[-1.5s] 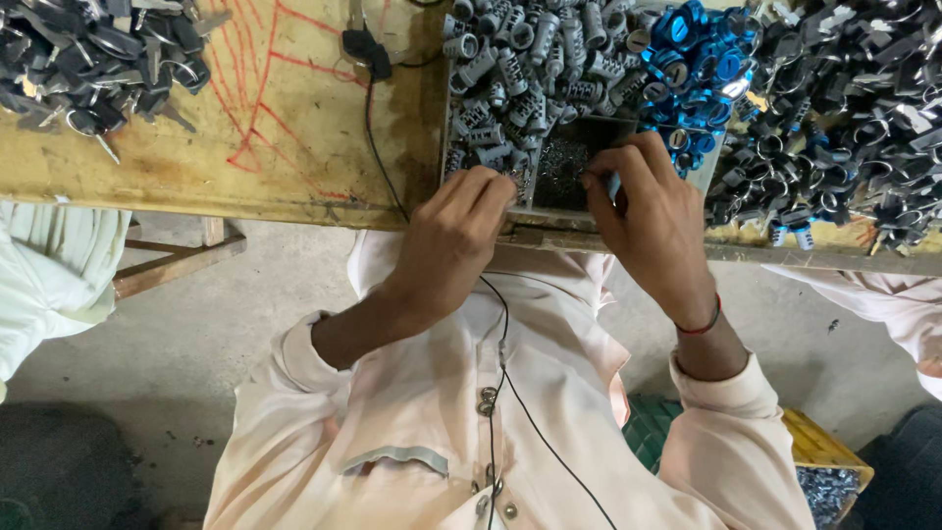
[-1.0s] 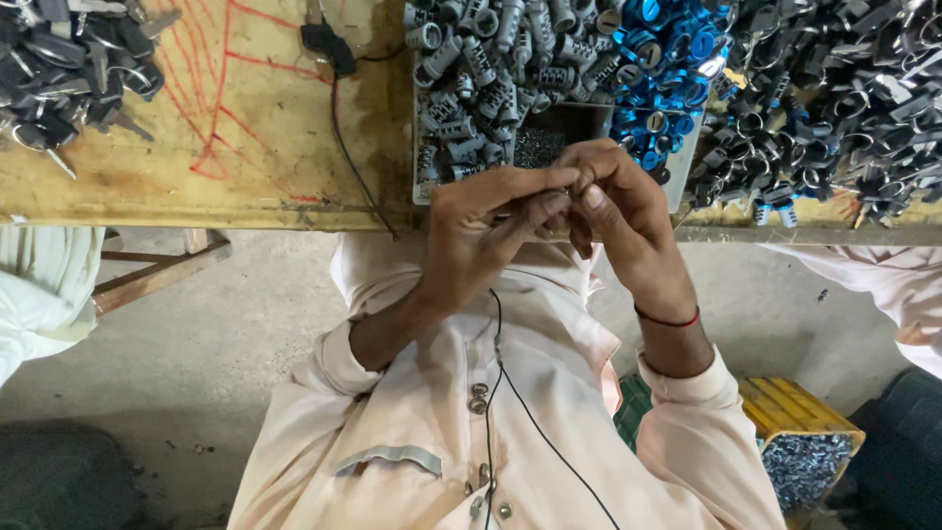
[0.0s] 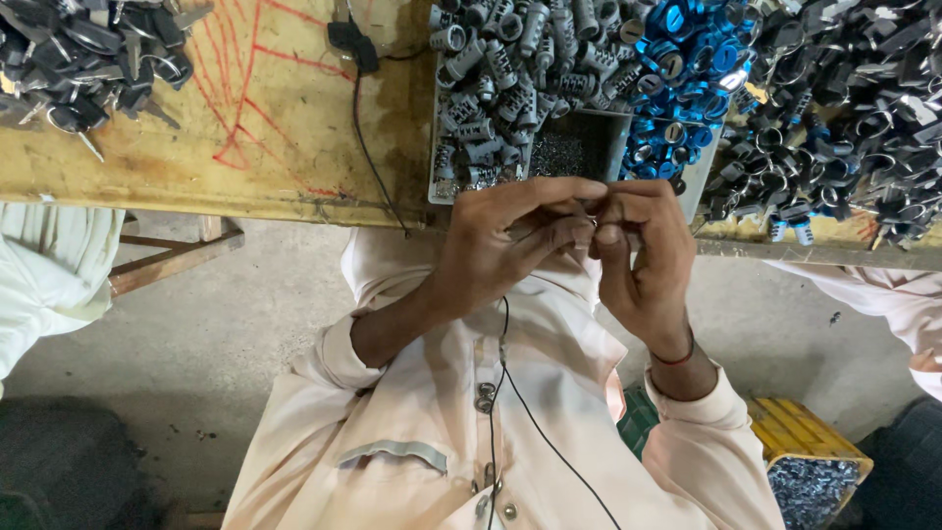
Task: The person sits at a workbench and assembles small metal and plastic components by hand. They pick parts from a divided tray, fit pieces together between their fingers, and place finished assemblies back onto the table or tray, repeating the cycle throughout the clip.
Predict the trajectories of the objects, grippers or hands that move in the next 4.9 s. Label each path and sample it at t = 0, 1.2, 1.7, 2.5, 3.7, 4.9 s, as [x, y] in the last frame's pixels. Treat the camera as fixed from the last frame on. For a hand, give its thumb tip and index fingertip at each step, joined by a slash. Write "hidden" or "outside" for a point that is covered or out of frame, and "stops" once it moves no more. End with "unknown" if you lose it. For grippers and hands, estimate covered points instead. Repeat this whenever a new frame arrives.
small dark metal disc: hidden hidden hidden [599, 233] hidden [592, 257]
left hand: [578, 233]/[587, 194] [581, 235]/[579, 224] [580, 236]/[578, 223] [580, 236]/[590, 223] [582, 259]/[589, 247] [580, 266]/[586, 257]
right hand: [607, 220]/[606, 212] [661, 203]/[667, 195] [661, 197]/[670, 188] [612, 233]/[614, 233] [612, 245]/[608, 248] [632, 119]/[646, 92]

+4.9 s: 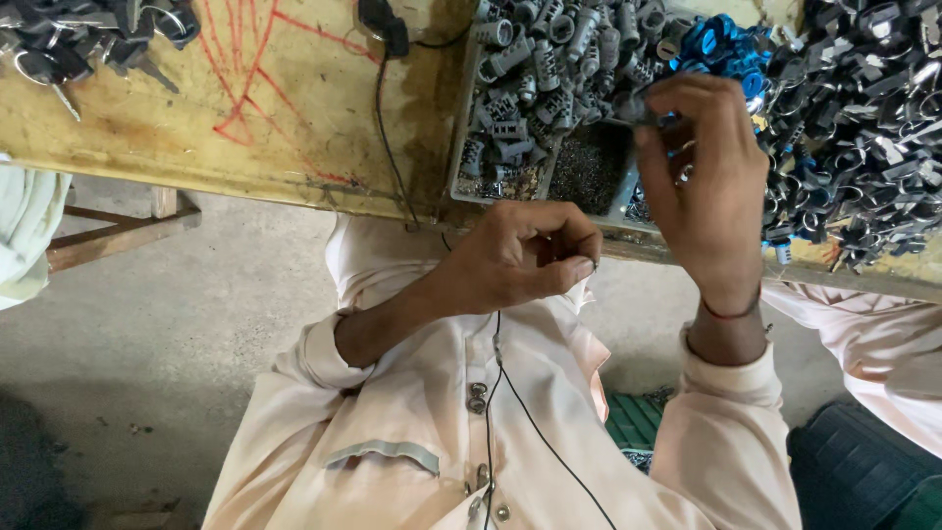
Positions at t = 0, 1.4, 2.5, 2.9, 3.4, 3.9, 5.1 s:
grey lock cylinder: [633, 109] [597, 252] [593, 262] [592, 265] [592, 271] [591, 278] hidden
blue lock cap: hidden hidden [699, 179] [600, 262] [589, 295] [607, 284] hidden
bunch of black keys with lock cylinders: hidden hidden hidden hidden [769, 211] [772, 210] [729, 266]
left hand: [584, 271]/[588, 263] [580, 246]/[569, 243] [581, 270]/[596, 257] [570, 281]/[583, 269] [585, 299]/[611, 275] [599, 295]/[620, 269] [675, 330]/[718, 257]
right hand: [643, 133]/[662, 108] [608, 251]/[610, 231] [694, 188]/[699, 177] [609, 268]/[615, 260] [599, 283]/[603, 255] [873, 237]/[858, 221] [761, 287]/[791, 279]

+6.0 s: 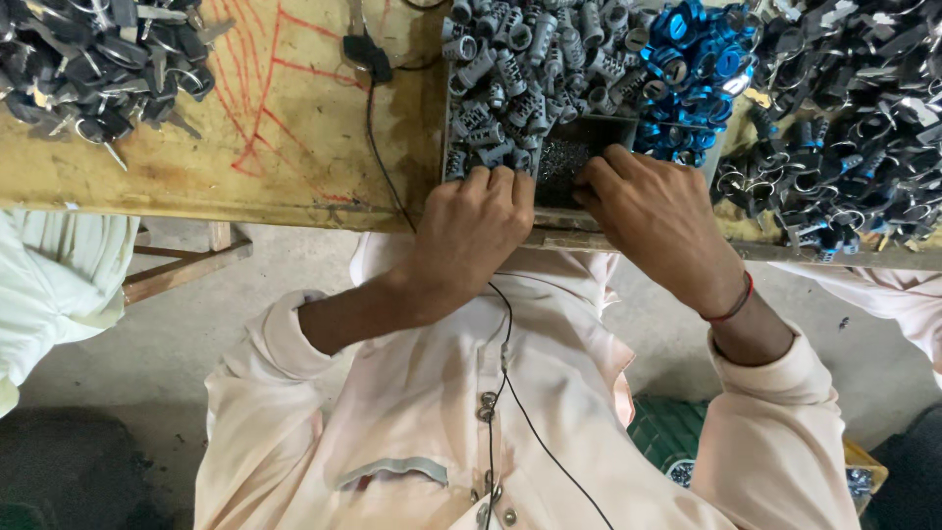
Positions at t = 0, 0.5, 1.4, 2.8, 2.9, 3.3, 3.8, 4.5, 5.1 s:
left hand: [507, 203]/[508, 199] [513, 202]/[511, 203] [511, 208]/[516, 190] [585, 220]/[592, 199] [585, 224]/[593, 203] [585, 229]/[600, 202] [588, 261]/[590, 251] [579, 234]/[574, 224] [590, 247]/[595, 237]
right hand: [581, 200]/[595, 184] [593, 194]/[593, 181] [596, 184]/[601, 180] [603, 209]/[610, 206] [603, 215]/[610, 211] [610, 217]/[622, 215] [649, 232]/[654, 213] [668, 205]/[677, 202] [608, 261]/[618, 257]

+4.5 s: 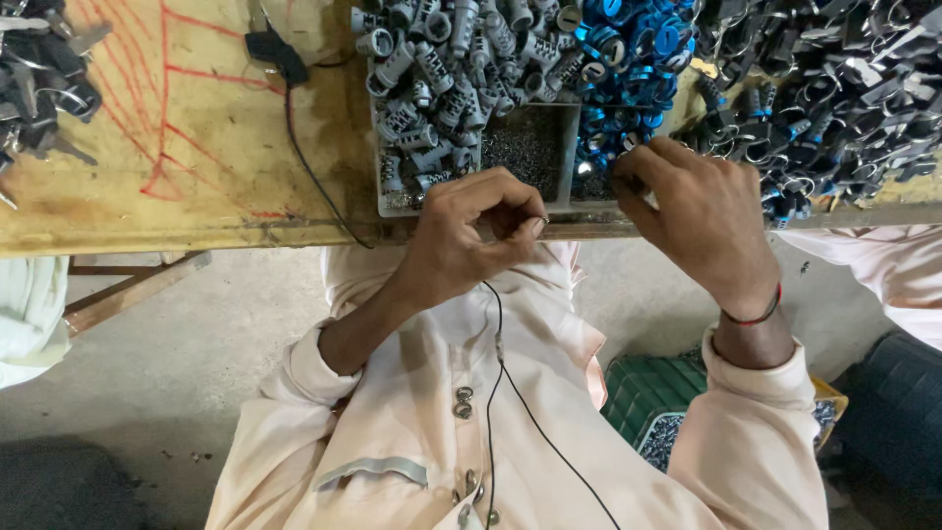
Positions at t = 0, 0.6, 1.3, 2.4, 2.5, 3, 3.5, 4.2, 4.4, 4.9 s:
grey lock cylinder: hidden hidden hidden [554, 230] [550, 231] [544, 230] [552, 234] [545, 239] [546, 249] [555, 255]
small dark metal disc: hidden [564, 240] [543, 258] hidden hidden hidden hidden hidden hidden hidden
left hand: [536, 224]/[531, 213] [547, 238]/[552, 226] [532, 255]/[534, 247] [535, 237]/[521, 233] [537, 238]/[522, 236] [537, 231]/[521, 228] [540, 238]/[523, 236] [543, 247]/[528, 235] [548, 270]/[547, 236] [541, 265]/[545, 253]
right hand: [626, 183]/[634, 178] [569, 248]/[578, 243] [551, 253]/[560, 242] [569, 221]/[561, 204] [566, 220]/[557, 207] [566, 227]/[556, 213] [575, 224]/[567, 214] [571, 231]/[561, 222] [547, 269]/[562, 232] [616, 172]/[620, 159]

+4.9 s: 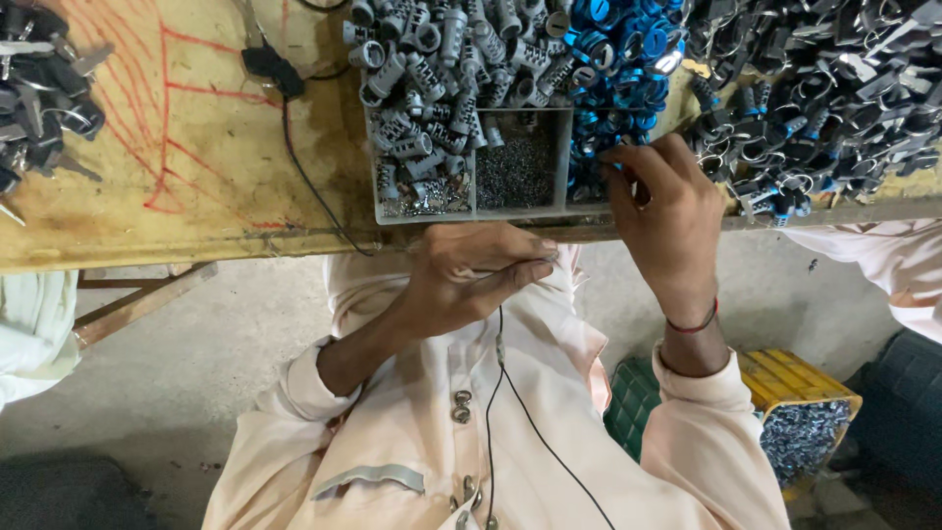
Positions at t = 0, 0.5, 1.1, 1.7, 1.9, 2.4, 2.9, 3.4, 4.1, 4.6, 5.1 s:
grey lock cylinder: [553, 258] [562, 233] [558, 242] [552, 243] [550, 244] [545, 245] [547, 244] hidden hidden hidden hidden
blue lock cap: hidden [582, 234] [573, 241] [575, 299] [582, 289] [559, 249] [561, 247] [640, 219] hidden hidden hidden
bunch of black keys with lock cylinders: hidden hidden hidden hidden [729, 162] [729, 162] [730, 151] [756, 186] [763, 192] hidden hidden
left hand: [540, 268]/[544, 256] [535, 267]/[550, 249] [541, 270]/[545, 259] [563, 304]/[593, 277] [570, 302]/[588, 274] [546, 255]/[564, 235] [551, 256]/[565, 234] [621, 234]/[645, 204] [640, 247]/[656, 163] [459, 196]/[455, 191] [459, 194]/[460, 193]
right hand: [613, 173]/[617, 161] [596, 252]/[591, 224] [586, 240]/[582, 229] [576, 298]/[594, 235] [614, 292]/[608, 242] [795, 172]/[789, 164] [656, 186]/[659, 167] [777, 197]/[787, 175] [800, 188]/[835, 143] [766, 97]/[752, 79] [533, 187]/[541, 173]

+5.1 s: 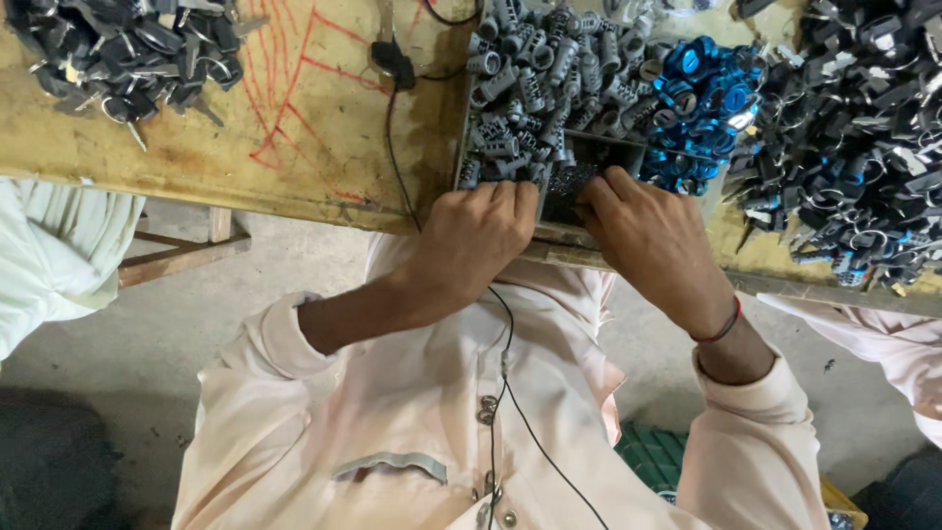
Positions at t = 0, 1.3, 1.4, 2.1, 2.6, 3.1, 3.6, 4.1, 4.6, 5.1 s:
left hand: [512, 210]/[514, 209] [563, 225]/[572, 208] [566, 224]/[574, 209] [594, 234]/[607, 212] [598, 252]/[613, 229] [592, 245]/[594, 231] stops
right hand: [582, 219]/[592, 207] [582, 211]/[591, 198] [589, 207]/[596, 194] [625, 228]/[610, 230] [620, 244]/[617, 239] [635, 239]/[642, 230] [669, 229]/[679, 224] [661, 211]/[686, 215] [662, 232]/[675, 229] [657, 231]/[664, 229]

